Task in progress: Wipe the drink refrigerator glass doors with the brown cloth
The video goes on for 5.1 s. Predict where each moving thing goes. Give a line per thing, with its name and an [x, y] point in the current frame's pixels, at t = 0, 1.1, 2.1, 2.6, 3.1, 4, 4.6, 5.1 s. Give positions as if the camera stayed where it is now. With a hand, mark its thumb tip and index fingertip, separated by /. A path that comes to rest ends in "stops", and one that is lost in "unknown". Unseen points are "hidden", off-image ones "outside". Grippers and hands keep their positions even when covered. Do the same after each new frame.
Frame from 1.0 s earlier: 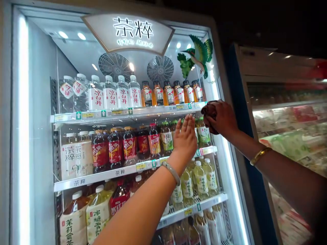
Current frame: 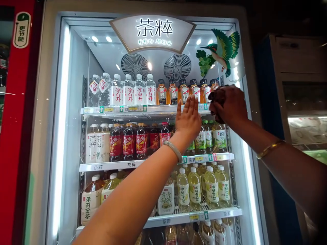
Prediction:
brown cloth: [218, 103] [193, 104] [151, 104] [128, 108] [112, 111] [75, 116] [42, 123] [33, 122]
left hand: [197, 115]/[197, 98] [170, 103]/[170, 87] [131, 99]/[132, 83] [111, 104]/[114, 89] [96, 107]/[98, 91] [66, 114]/[69, 97] [35, 122]/[39, 104] [27, 139]/[30, 118]
right hand: [212, 106]/[216, 93] [187, 105]/[189, 91] [148, 104]/[147, 90] [127, 108]/[122, 94] [111, 109]/[108, 96] [75, 113]/[69, 102] [36, 118]/[26, 108] [26, 127]/[17, 114]

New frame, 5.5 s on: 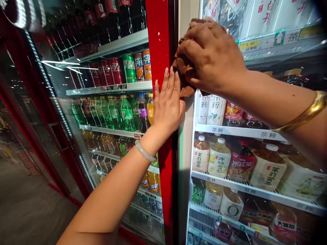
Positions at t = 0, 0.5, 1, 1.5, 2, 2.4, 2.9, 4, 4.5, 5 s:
brown cloth: [187, 69] [194, 135] [192, 157] [193, 156] [189, 195] [183, 200] [183, 168] [181, 173] [181, 178] [181, 187]
white-framed glass refrigerator door: [266, 150] [266, 150] [266, 150] [266, 150] [266, 150] [266, 150] [266, 150] [266, 150] [289, 154] [321, 160]
left hand: [180, 100]/[182, 74] [182, 148]/[183, 128] [188, 174]/[187, 155] [190, 178]/[188, 159] [185, 212]/[188, 192] [183, 219]/[185, 201] [185, 191]/[192, 175] [199, 190]/[196, 179] unknown
right hand: [183, 72]/[175, 51] [188, 139]/[177, 131] [191, 167]/[183, 159] [192, 168]/[183, 160] [191, 203]/[182, 199] [184, 203]/[178, 195] [183, 178]/[176, 167] [189, 180]/[178, 174] [184, 185]/[178, 177] [182, 198]/[175, 188]

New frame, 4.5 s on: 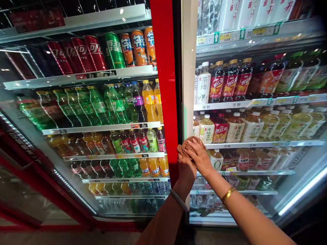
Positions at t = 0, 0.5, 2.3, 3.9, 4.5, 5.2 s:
white-framed glass refrigerator door: [242, 118] [251, 119] hidden hidden hidden hidden
right hand: [189, 153]/[184, 149] [190, 162]/[184, 156] unknown

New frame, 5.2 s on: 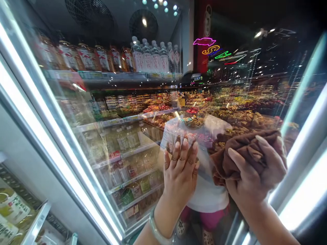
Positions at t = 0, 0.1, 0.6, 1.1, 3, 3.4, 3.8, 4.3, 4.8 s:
brown cloth: [243, 155] [229, 165] [219, 145] [226, 103] hidden outside outside outside outside
left hand: [193, 162]/[196, 146] [191, 163]/[194, 147] [178, 152]/[180, 133] [190, 117]/[190, 85] unknown
right hand: [224, 158]/[230, 154] [209, 171]/[215, 163] [206, 150]/[198, 144] [218, 105]/[208, 92] unknown

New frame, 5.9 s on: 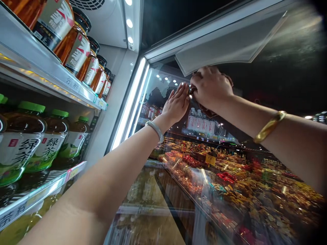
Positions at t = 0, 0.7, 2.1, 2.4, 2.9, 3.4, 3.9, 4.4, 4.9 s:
brown cloth: [209, 94] [195, 116] [182, 107] [183, 110] [184, 110] [172, 120] [178, 129] [181, 141] [195, 160]
left hand: [186, 98]/[189, 86] [172, 107]/[175, 95] [154, 117]/[155, 106] [156, 118]/[156, 107] [157, 120]/[160, 109] [155, 120]/[160, 110] [157, 131]/[158, 118] [158, 143]/[158, 128] [175, 160]/[175, 143]
right hand: [196, 89]/[193, 84] [181, 108]/[176, 103] [173, 105]/[170, 98] [174, 107]/[172, 99] [170, 110]/[171, 104] [161, 123]/[159, 118] [164, 131]/[161, 126] [167, 145]/[164, 136] [180, 161]/[177, 152]

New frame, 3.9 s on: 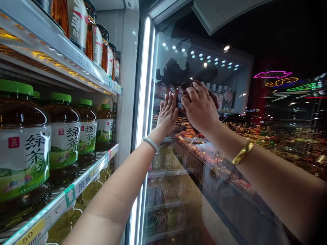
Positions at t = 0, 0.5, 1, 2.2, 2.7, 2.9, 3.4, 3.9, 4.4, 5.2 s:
brown cloth: [202, 102] [206, 114] [226, 132] outside outside outside outside outside outside outside
left hand: [176, 108]/[175, 94] [179, 120]/[177, 105] [201, 135]/[199, 117] [276, 173]/[278, 147] [310, 208]/[315, 179] [323, 220]/[326, 189] outside outside outside/[323, 238] [224, 219]/[230, 202]
right hand: [186, 107]/[181, 101] [191, 120]/[186, 112] [208, 135]/[203, 126] outside outside outside outside outside unknown

